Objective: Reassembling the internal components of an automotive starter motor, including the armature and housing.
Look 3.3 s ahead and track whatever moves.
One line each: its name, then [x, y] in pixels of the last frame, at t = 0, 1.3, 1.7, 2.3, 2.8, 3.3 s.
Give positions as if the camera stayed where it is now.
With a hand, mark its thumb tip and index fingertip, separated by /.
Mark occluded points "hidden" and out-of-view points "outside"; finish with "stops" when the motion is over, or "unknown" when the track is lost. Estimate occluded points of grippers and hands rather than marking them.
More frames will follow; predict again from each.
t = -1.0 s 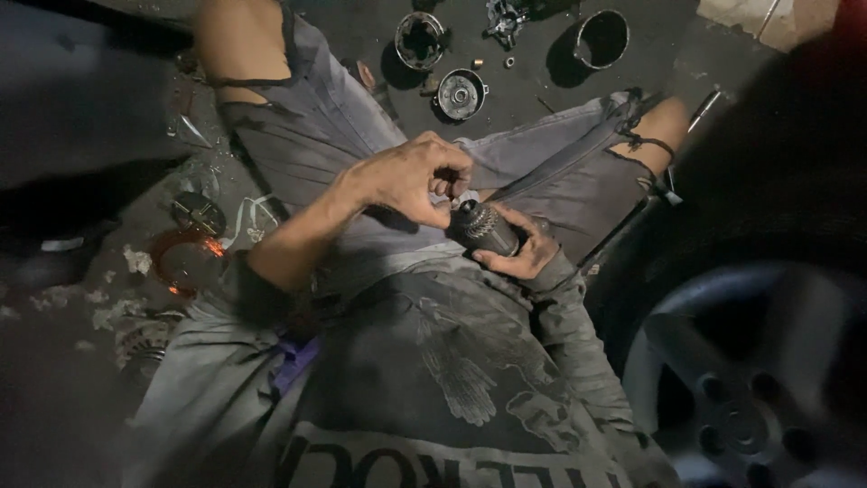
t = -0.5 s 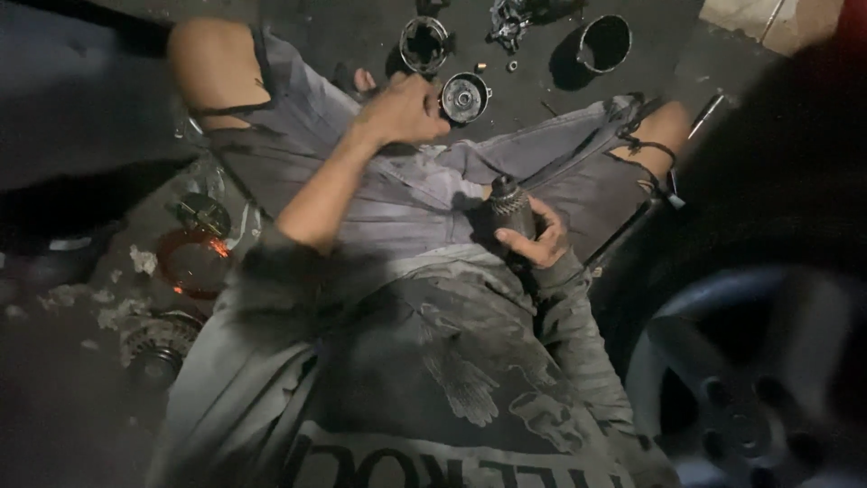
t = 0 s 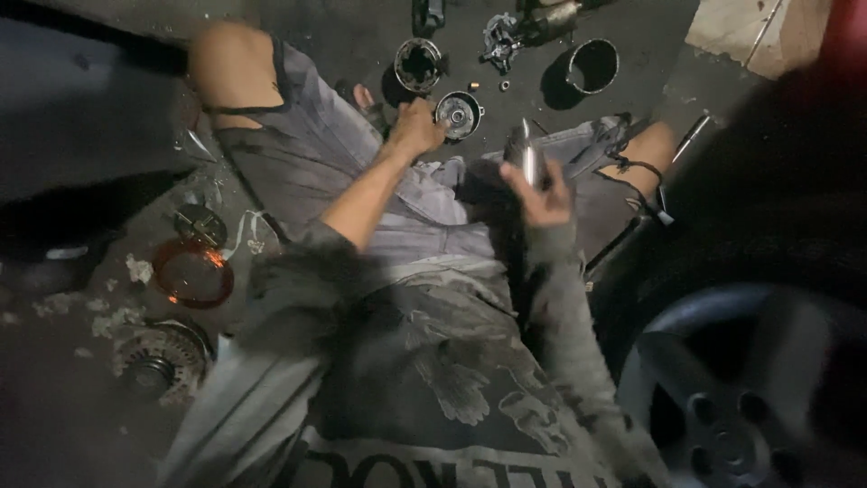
starter motor armature: [526, 160] [506, 95] stops
round metal end cap: [458, 115] [391, 184] [387, 199] [482, 205] [572, 265] [605, 278]
left hand: [442, 126]/[427, 114] [394, 206]/[378, 164] [391, 217]/[388, 177] [438, 175]/[474, 176] [516, 216]/[547, 229] [536, 253]/[550, 245]
right hand: [498, 164]/[536, 150] [433, 126]/[442, 107] [374, 74]/[387, 29] [546, 260]/[615, 242] [578, 283]/[577, 290] [639, 184]/[650, 181]

